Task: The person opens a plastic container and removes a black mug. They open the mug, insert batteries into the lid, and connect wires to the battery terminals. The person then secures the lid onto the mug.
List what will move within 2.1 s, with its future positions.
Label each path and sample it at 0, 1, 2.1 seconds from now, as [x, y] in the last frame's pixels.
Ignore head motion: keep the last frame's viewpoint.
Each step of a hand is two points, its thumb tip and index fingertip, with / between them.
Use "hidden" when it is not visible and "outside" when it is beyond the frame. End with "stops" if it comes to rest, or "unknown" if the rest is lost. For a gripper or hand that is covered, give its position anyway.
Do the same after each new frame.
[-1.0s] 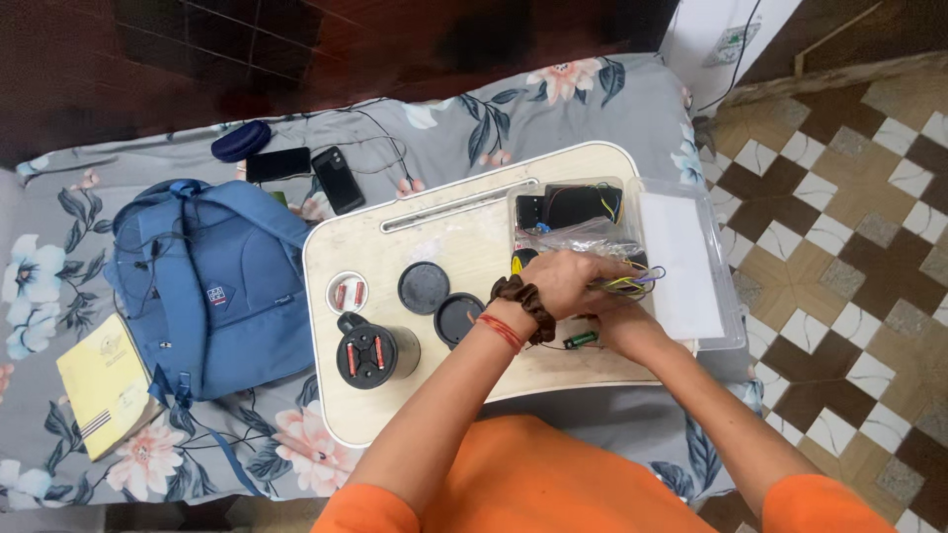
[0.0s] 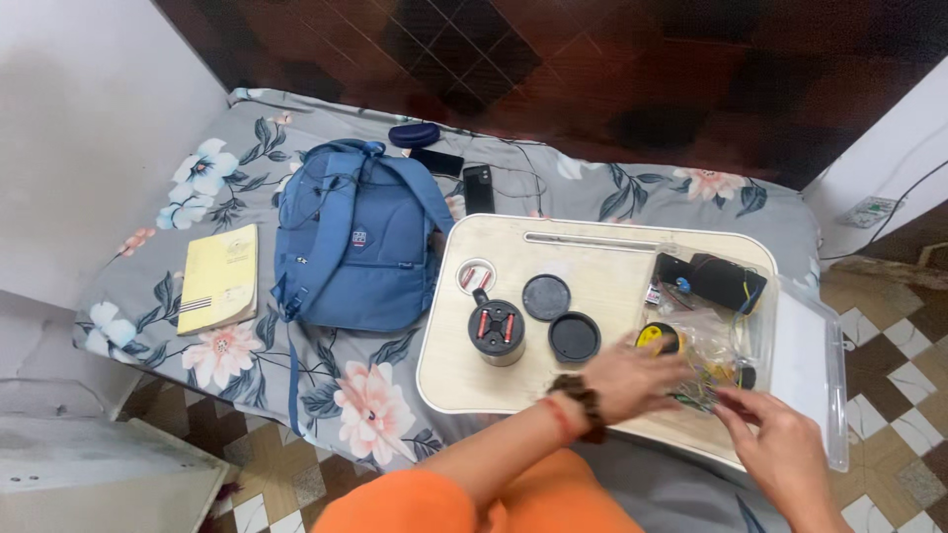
left hand: [676, 411]/[692, 372] [492, 355]/[488, 296] [443, 328]/[441, 293]
right hand: [718, 409]/[721, 390] [469, 344]/[475, 311] [541, 317]/[560, 279]

